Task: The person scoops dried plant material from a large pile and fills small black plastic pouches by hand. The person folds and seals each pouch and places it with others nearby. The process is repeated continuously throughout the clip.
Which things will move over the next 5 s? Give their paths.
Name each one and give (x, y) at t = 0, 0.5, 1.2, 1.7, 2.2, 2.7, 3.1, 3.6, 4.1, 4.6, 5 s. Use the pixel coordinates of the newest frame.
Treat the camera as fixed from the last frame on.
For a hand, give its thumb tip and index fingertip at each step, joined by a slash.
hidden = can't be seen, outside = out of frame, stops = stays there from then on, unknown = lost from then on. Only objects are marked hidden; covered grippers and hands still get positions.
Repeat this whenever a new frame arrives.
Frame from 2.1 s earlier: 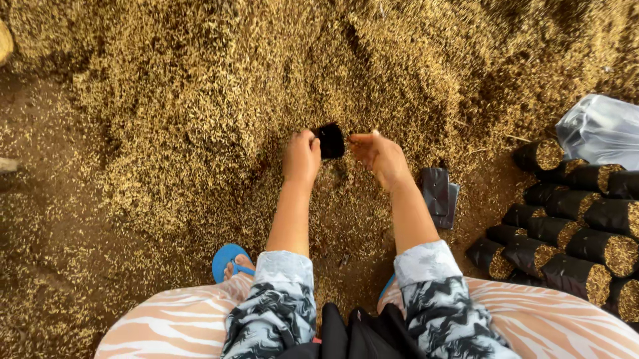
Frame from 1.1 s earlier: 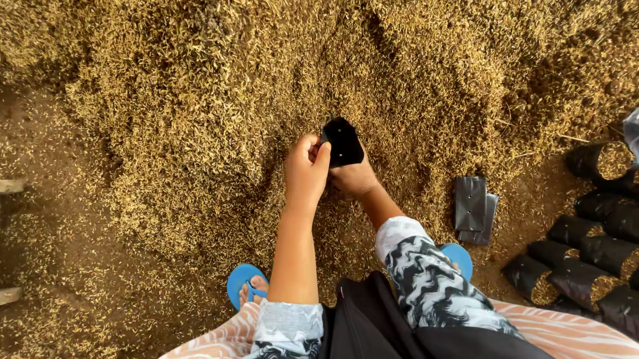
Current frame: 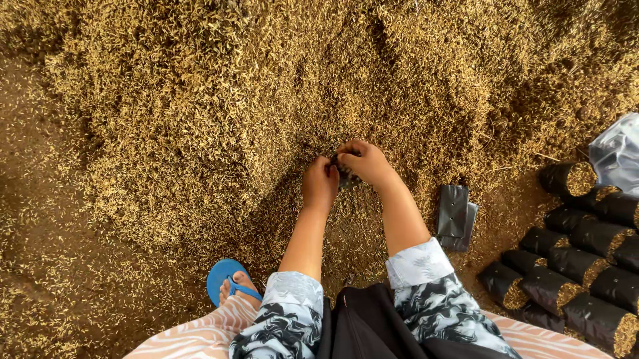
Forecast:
black plastic pouch, open-topped: (343, 171) (348, 164) (345, 165) (342, 168) (343, 168) (341, 169) (340, 173) (324, 161) (327, 160) (335, 157) (328, 162)
left hand: (333, 166)/(331, 168) (336, 167)/(330, 171) (337, 169)/(328, 168) (331, 168)/(328, 168) (329, 168)/(327, 168) (326, 168)/(324, 169) (329, 173)/(323, 172) (337, 230)/(328, 238) (169, 244)/(173, 247) (332, 161)/(313, 170) (324, 158)/(311, 160)
right hand: (342, 157)/(342, 152) (362, 155)/(366, 152) (422, 119)/(438, 104) (370, 162)/(380, 146) (355, 145)/(357, 142) (359, 169)/(358, 154) (367, 165)/(369, 163) (337, 142)/(339, 134) (345, 140)/(344, 134) (353, 162)/(362, 154) (346, 166)/(333, 156)

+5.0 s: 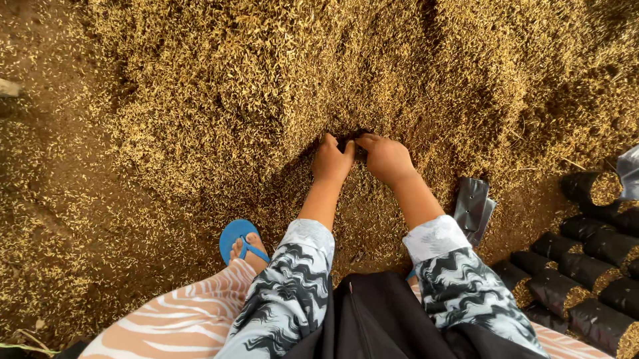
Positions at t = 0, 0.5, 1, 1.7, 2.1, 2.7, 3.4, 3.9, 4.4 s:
black plastic pouch, open-topped: (352, 147) (366, 145) (368, 148) (370, 149) (362, 154) stops
left hand: (349, 142)/(335, 144) (353, 143)/(355, 146) (359, 145)/(348, 142) (356, 139)/(357, 141) (353, 135)/(353, 138) (360, 161)/(346, 169) stops
right hand: (371, 153)/(359, 141) (375, 165)/(362, 152) (376, 153)/(392, 153) (366, 174)/(364, 152) (367, 167)/(362, 158) (369, 123)/(367, 102) (381, 165)/(387, 151) (370, 133)/(366, 128) (381, 129)/(393, 128)

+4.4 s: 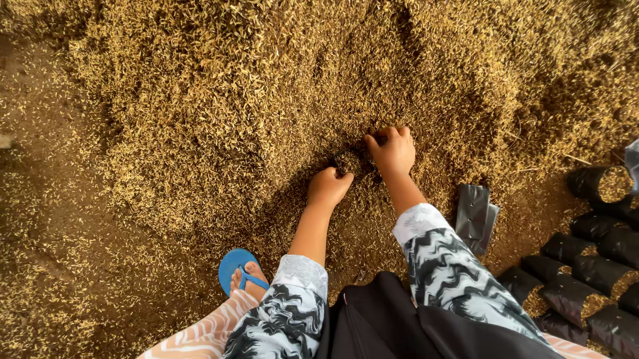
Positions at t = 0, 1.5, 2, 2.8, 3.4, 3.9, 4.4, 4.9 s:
black plastic pouch, open-topped: (348, 164) (348, 165) (348, 168) (347, 165) (351, 170) (352, 170) (357, 179) (355, 186)
left hand: (351, 174)/(338, 182) (344, 170)/(332, 183) (339, 174)/(335, 179) (342, 171)/(335, 183) (346, 169)/(321, 159) (338, 171)/(330, 175) (339, 179)/(332, 179) (342, 183)/(335, 183)
right hand: (369, 139)/(381, 137) (369, 172)/(371, 158) (353, 155)/(347, 152) (359, 176)/(353, 162) (384, 127)/(394, 124) (392, 58)/(424, 33) (388, 121)/(400, 101) (356, 124)/(365, 96)

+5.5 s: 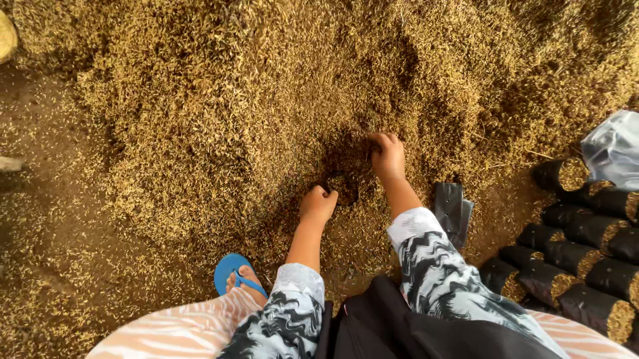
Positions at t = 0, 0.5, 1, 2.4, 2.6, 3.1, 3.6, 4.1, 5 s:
left hand: (336, 192)/(325, 200) (338, 195)/(333, 198) (342, 195)/(336, 195) (337, 188)/(329, 201) (339, 187)/(330, 199) (334, 189)/(331, 191) (335, 178)/(328, 183) (341, 188)/(329, 195) (331, 192)/(329, 193)
right hand: (377, 150)/(371, 134) (354, 177)/(349, 169) (338, 164)/(334, 161) (504, 152)/(512, 145) (417, 158)/(415, 152) (345, 206)/(338, 186) (379, 177)/(378, 157) (374, 174)/(372, 167) (349, 214)/(336, 189)

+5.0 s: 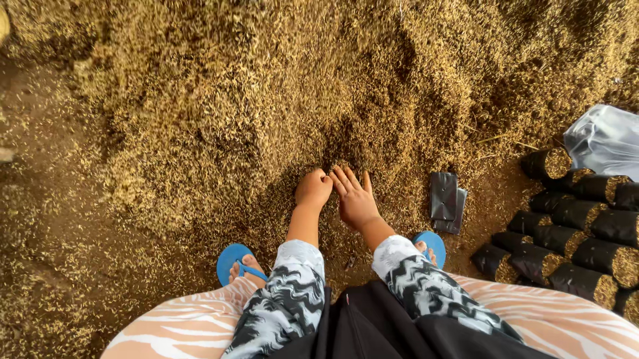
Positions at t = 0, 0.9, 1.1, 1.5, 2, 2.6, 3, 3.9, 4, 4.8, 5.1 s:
black plastic pouch, open-topped: (339, 176) (339, 170) (339, 171) (342, 171) (336, 178) (341, 180) (339, 179) (513, 128) (534, 155) (550, 185) (545, 191)
left hand: (328, 178)/(325, 179) (337, 179)/(323, 163) (338, 179)/(321, 163) (334, 179)/(325, 188) (327, 183)/(324, 184) (331, 177)/(322, 186) (326, 179)/(320, 185) (440, 174)/(436, 169) (442, 187)/(439, 181) (433, 196)/(430, 192) (426, 194)/(424, 189)
right hand: (346, 198)/(334, 173) (344, 180)/(353, 162) (352, 169)/(360, 159) (373, 175)/(375, 166) (347, 174)/(339, 161) (333, 198)/(343, 166) (331, 193)/(342, 154) (503, 152)/(513, 111) (521, 175)/(533, 140) (523, 181)/(528, 169) (509, 193)/(513, 177)

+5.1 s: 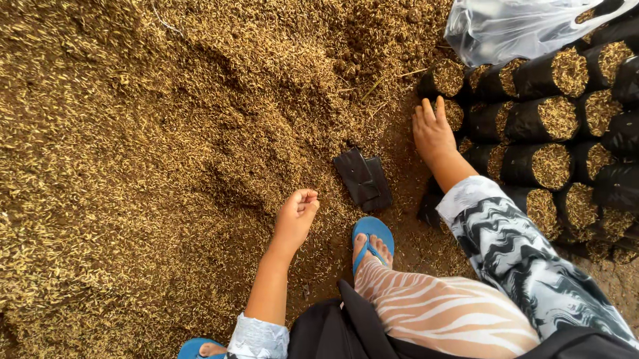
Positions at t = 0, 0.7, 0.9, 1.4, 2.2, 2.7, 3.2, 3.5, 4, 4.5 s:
black plastic pouch, open-topped: (445, 116) (433, 118) stops
flat black plastic pouch: hidden (357, 174) (349, 179) (311, 179) (312, 181) (372, 132) (337, 166) (316, 187) (275, 202) (292, 197)
flat black plastic pouch: hidden hidden hidden (284, 191) (284, 194) (352, 182) (325, 210) (325, 210) hidden hidden
flat black plastic pouch: hidden hidden hidden (312, 183) (313, 184) (372, 134) (336, 167) (314, 186) (312, 178) (350, 190)
left hand: (318, 202)/(317, 194) (313, 207)/(312, 201) (312, 207)/(310, 200) (305, 181)/(311, 187) (304, 182)/(310, 193) (350, 178)/(352, 177) (341, 184)/(324, 172) (306, 189)/(306, 188) (262, 195)/(261, 195) (290, 198)/(290, 199)
right hand: (417, 132)/(414, 111) (351, 171)/(368, 155) (345, 173)/(355, 162) (314, 179)/(321, 165) (314, 176)/(320, 172) (379, 131)/(378, 135) (331, 166)/(337, 160) (309, 178)/(313, 170) (319, 174)/(317, 168) (332, 175)/(335, 165)

